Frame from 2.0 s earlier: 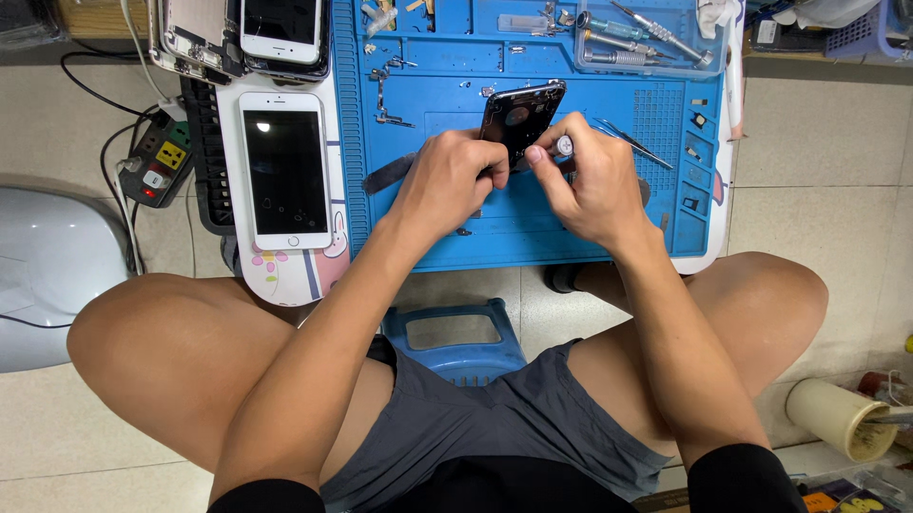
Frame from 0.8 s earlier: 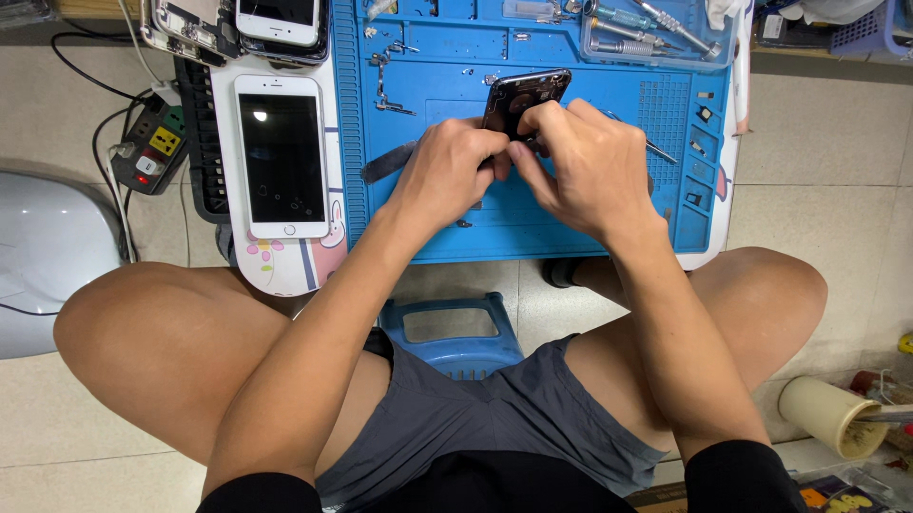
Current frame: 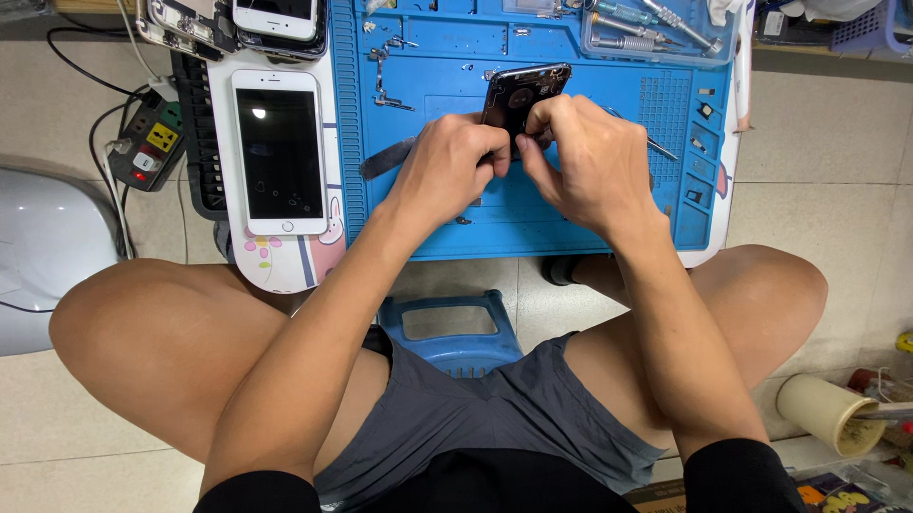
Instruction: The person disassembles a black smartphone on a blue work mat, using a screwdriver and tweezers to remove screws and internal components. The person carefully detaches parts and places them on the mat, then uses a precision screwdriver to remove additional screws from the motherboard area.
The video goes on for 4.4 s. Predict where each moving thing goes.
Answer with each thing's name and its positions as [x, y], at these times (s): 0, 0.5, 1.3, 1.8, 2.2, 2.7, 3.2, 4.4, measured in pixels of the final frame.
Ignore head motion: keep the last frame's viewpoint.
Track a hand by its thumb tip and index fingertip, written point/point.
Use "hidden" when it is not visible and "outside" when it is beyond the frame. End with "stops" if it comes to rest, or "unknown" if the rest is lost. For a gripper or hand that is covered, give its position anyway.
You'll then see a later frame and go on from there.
silver precision screwdriver: hidden hidden hidden hidden hidden hidden [614, 147] [677, 215]
left hand: [487, 159]/[489, 179] [483, 164]/[496, 173] [490, 159]/[497, 175] [494, 151]/[492, 157] [486, 146]/[497, 113] [496, 156]/[500, 63] [498, 158]/[487, 83] [493, 160]/[479, 80]
right hand: [529, 132]/[534, 129] [533, 139]/[532, 131] [509, 120]/[519, 125] [522, 115]/[521, 117] [523, 115]/[519, 120] [529, 121]/[528, 120] [637, 125]/[625, 126] [704, 183]/[702, 183]

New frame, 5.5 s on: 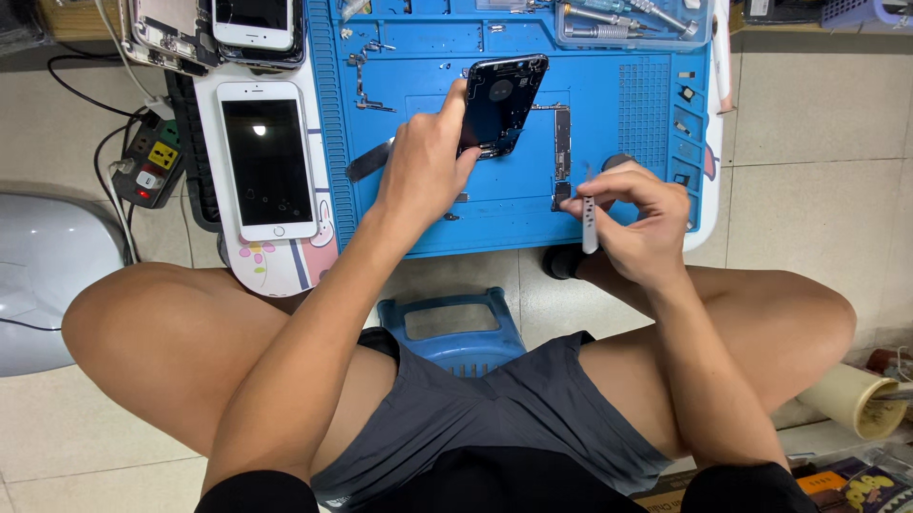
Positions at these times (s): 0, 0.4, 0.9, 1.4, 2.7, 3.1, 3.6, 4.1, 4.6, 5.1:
curved metal tweezers: [589, 214] [574, 221] [565, 219] [566, 218] [546, 139] [537, 150] [525, 160] [550, 155] [543, 163] [509, 151]
left hand: [477, 153]/[460, 78] [484, 155]/[462, 80] [484, 153]/[465, 81] [483, 154]/[466, 81] [470, 139]/[469, 125] [469, 144]/[475, 107] stops
right hand: [569, 203]/[580, 192] [545, 225]/[547, 221] [538, 224]/[542, 218] [538, 222]/[543, 218] [523, 132]/[519, 144] [518, 143]/[515, 156] [505, 152]/[500, 157] [547, 194]/[535, 137] [533, 161]/[527, 154] [516, 149]/[507, 153]

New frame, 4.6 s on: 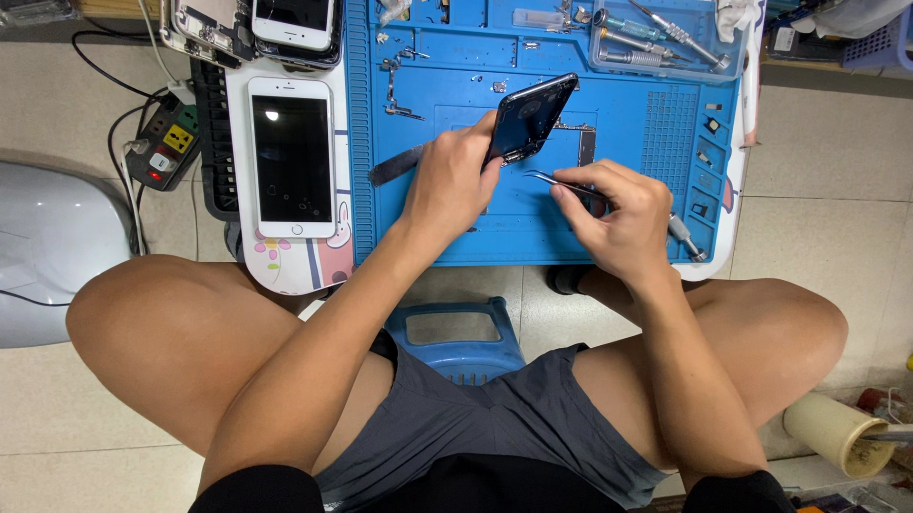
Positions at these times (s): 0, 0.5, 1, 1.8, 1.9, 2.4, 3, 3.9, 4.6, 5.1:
curved metal tweezers: [571, 187] [537, 171] [531, 168] [520, 175] [519, 175] [531, 178] [524, 176] [522, 177] [536, 181] [520, 173]
right hand: [557, 181]/[552, 174] [541, 168]/[532, 171] [538, 170]/[528, 171] [532, 178]/[525, 182] [532, 180]/[526, 182] [539, 175]/[533, 175] [535, 177]/[526, 178] stops

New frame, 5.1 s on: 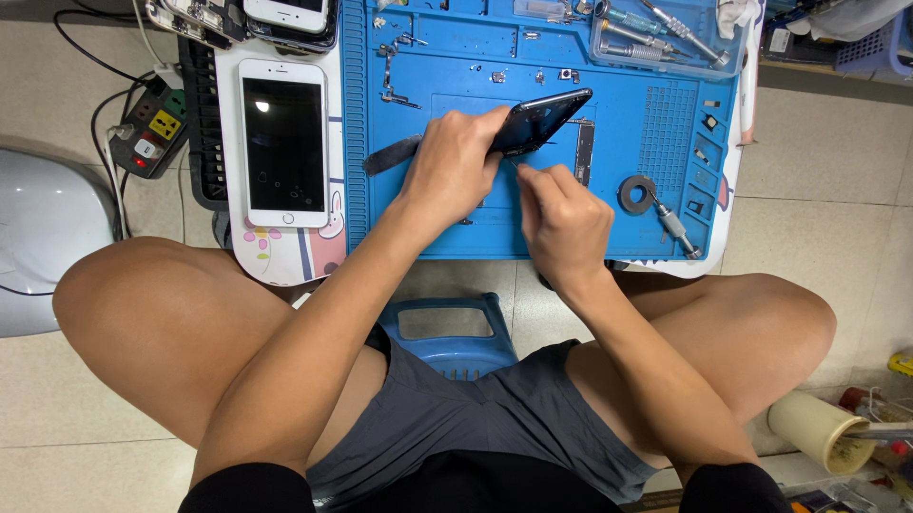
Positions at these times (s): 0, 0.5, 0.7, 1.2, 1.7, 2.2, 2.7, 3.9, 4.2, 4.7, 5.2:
black smartphone housing: [538, 123] [537, 117] [535, 118] [533, 116] [533, 117] [534, 117] [525, 104] [537, 116] stops
curved metal tweezers: [519, 165] [513, 169] [512, 168] [516, 169] [528, 195] [561, 187] [604, 201] [557, 175] stops
left hand: [492, 150]/[517, 121] [494, 149]/[517, 125] [493, 150]/[516, 125] [495, 150]/[519, 120] [494, 150]/[518, 118] [492, 151]/[516, 118] [493, 149]/[490, 141] [490, 149]/[517, 113] stops
right hand: [531, 173]/[523, 175] [527, 177]/[520, 175] [524, 183]/[520, 177] [535, 183]/[523, 173] [526, 188]/[520, 179] [552, 179]/[540, 162] [571, 201]/[575, 167] [540, 166]/[527, 167] stops

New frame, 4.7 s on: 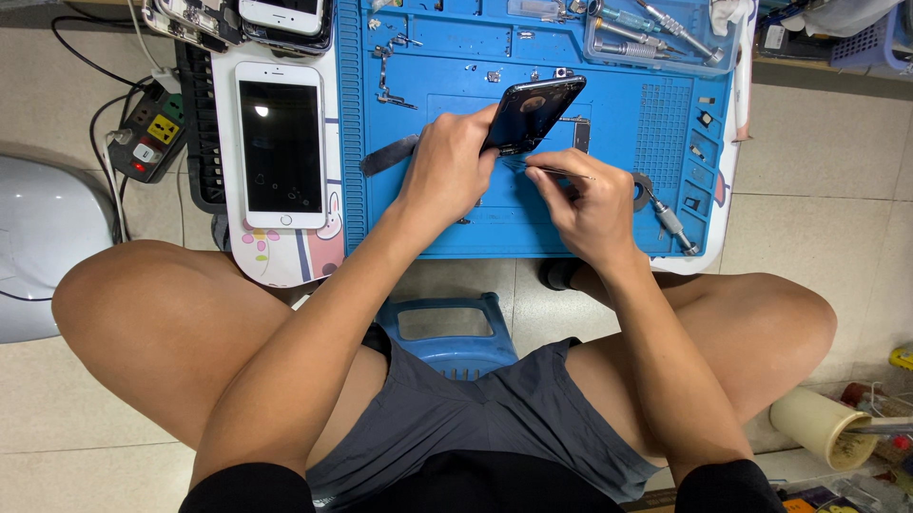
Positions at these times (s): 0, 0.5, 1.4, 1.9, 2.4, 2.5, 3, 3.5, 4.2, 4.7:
curved metal tweezers: [555, 171] [553, 171] [567, 163] [568, 161] [563, 159] [563, 159] [560, 164] [556, 162] [645, 130] [618, 121]
left hand: [487, 148]/[514, 109] [487, 147]/[512, 108] [491, 148]/[496, 131] [493, 148]/[496, 126] [492, 149]/[494, 122] [491, 149]/[494, 120] [492, 149]/[493, 118] [492, 150]/[495, 120] [490, 150]/[495, 128] [494, 147]/[494, 138]
right hand: [538, 163]/[525, 162] [537, 164]/[527, 163] [543, 161]/[535, 160] [545, 153]/[538, 153] [543, 152]/[535, 151] [542, 152]/[534, 151] [538, 156]/[531, 156] [536, 154]/[528, 157] [627, 138]/[627, 119] [653, 144]/[645, 121]

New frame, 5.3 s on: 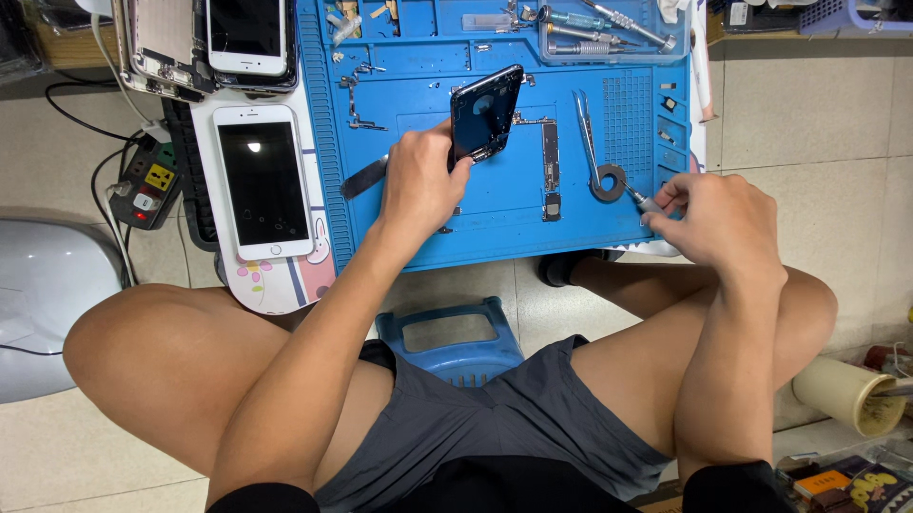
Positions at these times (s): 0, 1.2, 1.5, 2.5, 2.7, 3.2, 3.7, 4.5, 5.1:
silver precision screwdriver: [652, 208] [516, 151] [514, 147] hidden hidden hidden hidden hidden hidden
left hand: [466, 158]/[460, 155] [465, 158]/[464, 149] [465, 158]/[465, 143] [464, 159]/[470, 132] [461, 158]/[469, 132] [466, 161]/[483, 123] [460, 163]/[461, 148] stops
right hand: [651, 219]/[659, 214] [501, 146]/[502, 149] [500, 144]/[500, 146] [484, 134]/[488, 134] [483, 139]/[483, 140] [489, 147]/[491, 135] [490, 133]/[486, 124] [486, 151]/[482, 134] [478, 132]/[493, 130]

